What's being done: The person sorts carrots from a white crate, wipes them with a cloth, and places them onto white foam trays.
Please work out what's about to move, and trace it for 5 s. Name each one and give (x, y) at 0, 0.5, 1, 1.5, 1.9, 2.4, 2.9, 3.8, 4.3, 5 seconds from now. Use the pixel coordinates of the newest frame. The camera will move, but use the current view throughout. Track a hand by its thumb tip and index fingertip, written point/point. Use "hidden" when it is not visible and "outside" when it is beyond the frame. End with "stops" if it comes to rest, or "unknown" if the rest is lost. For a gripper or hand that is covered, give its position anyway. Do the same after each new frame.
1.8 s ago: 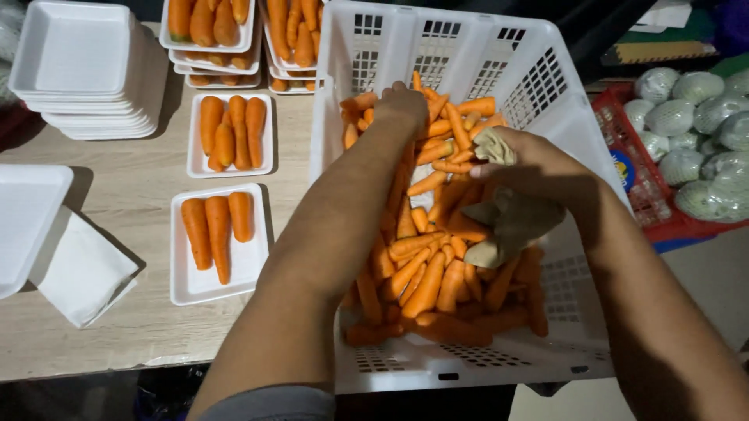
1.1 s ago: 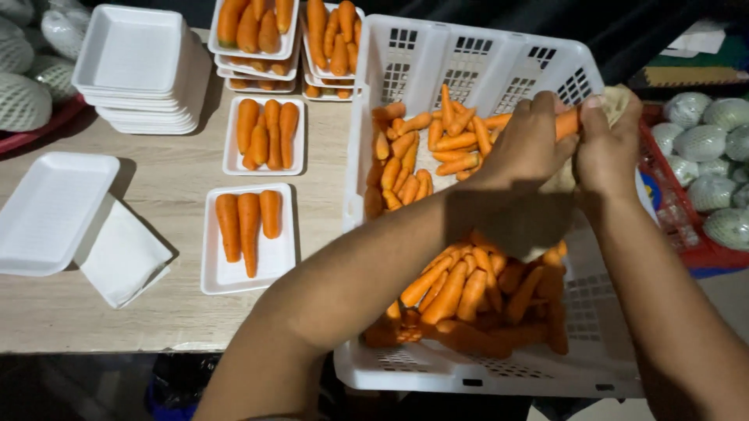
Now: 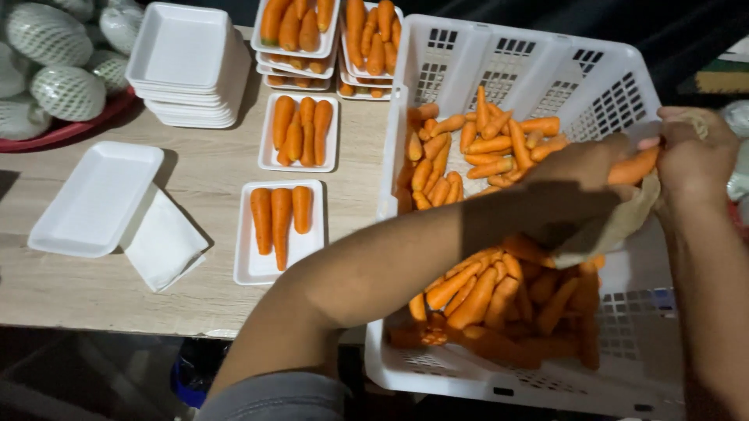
beige cloth: (611, 220) (587, 196) (580, 212) (581, 211) (585, 209) (588, 205) (595, 210) (582, 212) (588, 217) (568, 216)
short thick carrot: (632, 168) (609, 106) (580, 138) (581, 144) (595, 141) (616, 135) (639, 139) (597, 149) (621, 149) (592, 140)
left hand: (637, 195)/(636, 156) (607, 133)/(592, 119) (590, 160)/(594, 121) (591, 162)/(593, 134) (610, 167)/(601, 143) (629, 151)/(607, 146) (641, 160)/(617, 164) (588, 129)/(582, 125) (620, 174)/(597, 170) (600, 164)/(576, 148)
right hand: (664, 128)/(661, 111) (643, 101)/(652, 77) (594, 119)/(603, 89) (585, 122)/(591, 102) (608, 112)/(602, 102) (639, 102)/(630, 95) (690, 81)/(667, 80) (621, 105)/(612, 97) (677, 92)/(648, 107) (619, 110)/(604, 102)

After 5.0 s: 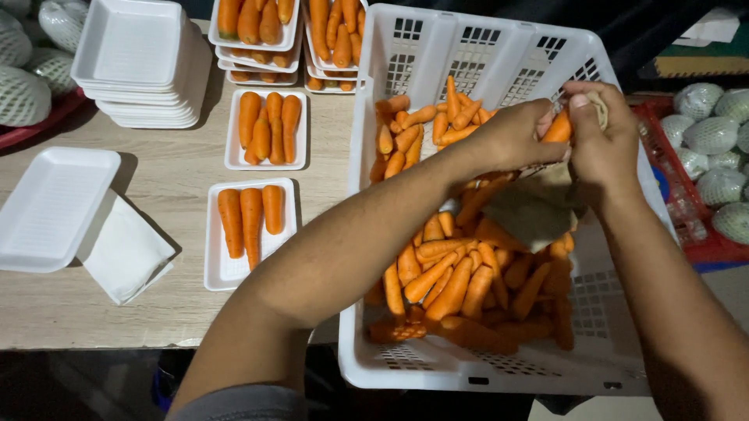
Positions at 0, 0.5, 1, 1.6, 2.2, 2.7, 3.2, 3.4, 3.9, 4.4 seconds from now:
beige cloth: (538, 205) (561, 203) (571, 197) (551, 192) (542, 208) (537, 218) (551, 212) (550, 209) (539, 214) (541, 211)
short thick carrot: (557, 129) (571, 146) (591, 137) (576, 108) (569, 127) (555, 135) (573, 149) (572, 144) (550, 153) (558, 144)
left hand: (566, 152)/(543, 137) (533, 156)/(556, 139) (567, 148)/(575, 151) (570, 134)/(563, 153) (572, 140)/(553, 133) (563, 156)/(547, 130) (557, 153)/(599, 120) (560, 147)/(584, 105) (572, 140)/(533, 163) (566, 145)/(550, 139)
right hand: (581, 98)/(567, 90) (603, 100)/(589, 104) (628, 94)/(610, 99) (607, 85)/(594, 79) (592, 90)/(585, 101) (583, 97)/(566, 116) (562, 111)/(557, 121) (586, 95)/(568, 109) (576, 104)/(565, 132) (587, 100)/(568, 120)

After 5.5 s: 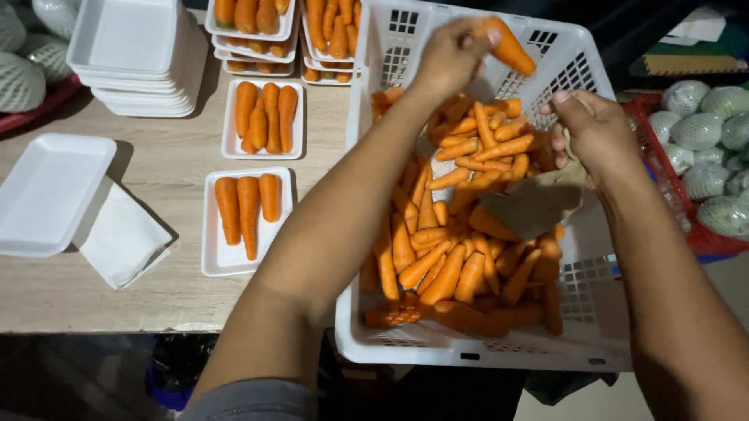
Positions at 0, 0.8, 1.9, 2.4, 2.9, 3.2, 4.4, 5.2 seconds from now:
beige cloth: (541, 199) (532, 204) (530, 207) (529, 204) (550, 202) (550, 206) (540, 213) (557, 182)
short thick carrot: (508, 46) (192, 183) (269, 233) stops
left hand: (499, 32)/(496, 41) (181, 202)/(167, 188) (276, 256)/(258, 233) (275, 236)/(246, 216) (529, 153)/(521, 158) (492, 186)/(486, 179) (552, 136)/(548, 164) (543, 104)/(553, 152)
right hand: (558, 93)/(546, 113) (515, 124)/(517, 141) (509, 134)/(510, 146) (506, 136)/(506, 144) (554, 123)/(558, 137) (556, 120)/(559, 136) (551, 108)/(549, 100) (649, 78)/(621, 80)

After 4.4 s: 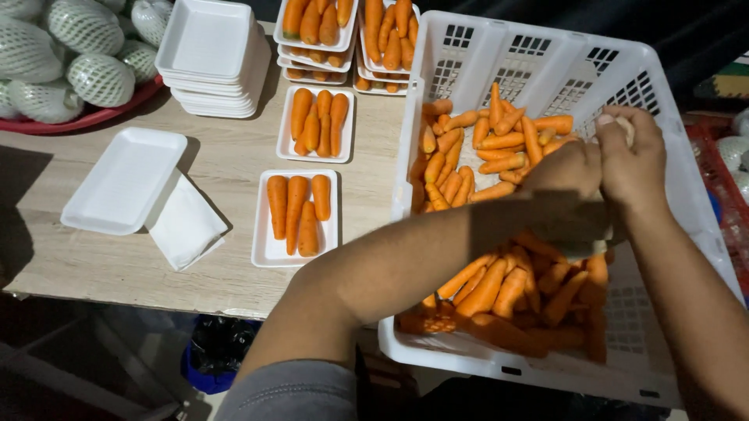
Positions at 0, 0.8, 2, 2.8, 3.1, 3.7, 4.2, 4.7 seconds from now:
beige cloth: (588, 232) (609, 201) (607, 223) (584, 232) (583, 235) (572, 232) (589, 229) (568, 229)
long carrot: hidden (628, 129) (595, 135) (601, 116) (598, 118) (591, 101) (608, 108) (585, 101)
left hand: (607, 152)/(600, 181) (599, 120)/(607, 169) (578, 135)/(593, 90) (621, 129)/(631, 95) (623, 117)/(628, 84) (610, 119)/(588, 105) (613, 113)/(620, 113) (612, 119)/(588, 108)
right hand: (606, 124)/(604, 116) (720, 97)/(688, 99) (606, 127)/(585, 132) (565, 161)/(569, 162) (562, 158)/(563, 157) (561, 145)/(571, 134) (570, 142)/(569, 146) (565, 144)/(576, 121)

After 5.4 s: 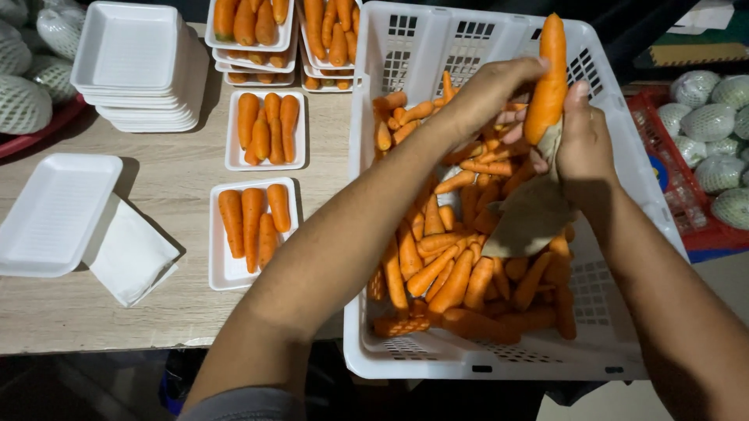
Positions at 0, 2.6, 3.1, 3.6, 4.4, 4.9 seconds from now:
beige cloth: (532, 213) hidden hidden (575, 198) (568, 209) (565, 209)
long carrot: (548, 80) (216, 260) (191, 262) (187, 255) (210, 132) (157, 153)
foam tray with five carrots: (266, 130) (266, 130) (266, 130) (266, 130) (267, 134) (242, 128)
left hand: (546, 74)/(550, 95) (220, 274)/(212, 267) (209, 280)/(187, 273) (202, 267)/(190, 273) (231, 145)/(212, 144) (181, 166)/(162, 171)

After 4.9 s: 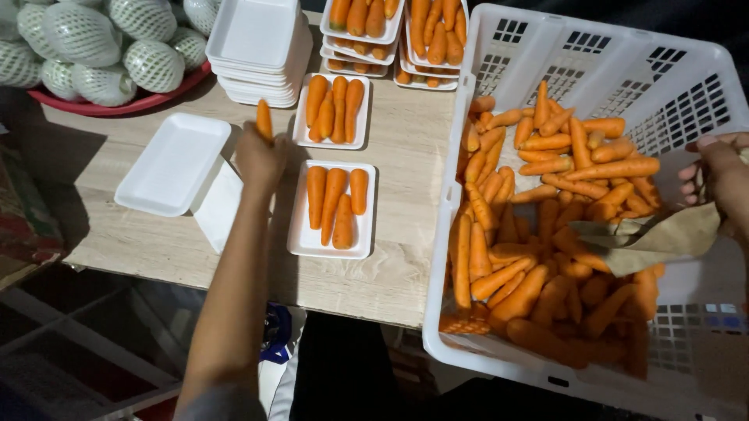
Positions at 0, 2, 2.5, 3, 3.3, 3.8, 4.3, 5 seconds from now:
beige cloth: (655, 239) hidden hidden (654, 241) (648, 237) (644, 238) (666, 207) (676, 202)
long carrot: (264, 122) (139, 132) (194, 39) (199, 36) (199, 36) outside (353, 40) (665, 139)
empty white foam tray: (254, 30) (254, 30) (254, 30) (261, 28) (256, 26) outside (417, 66) (669, 175)
left hand: (282, 136)/(265, 139) (152, 158)/(132, 146) (220, 50)/(199, 50) (221, 48)/(198, 51) (218, 45)/(199, 51) outside unknown

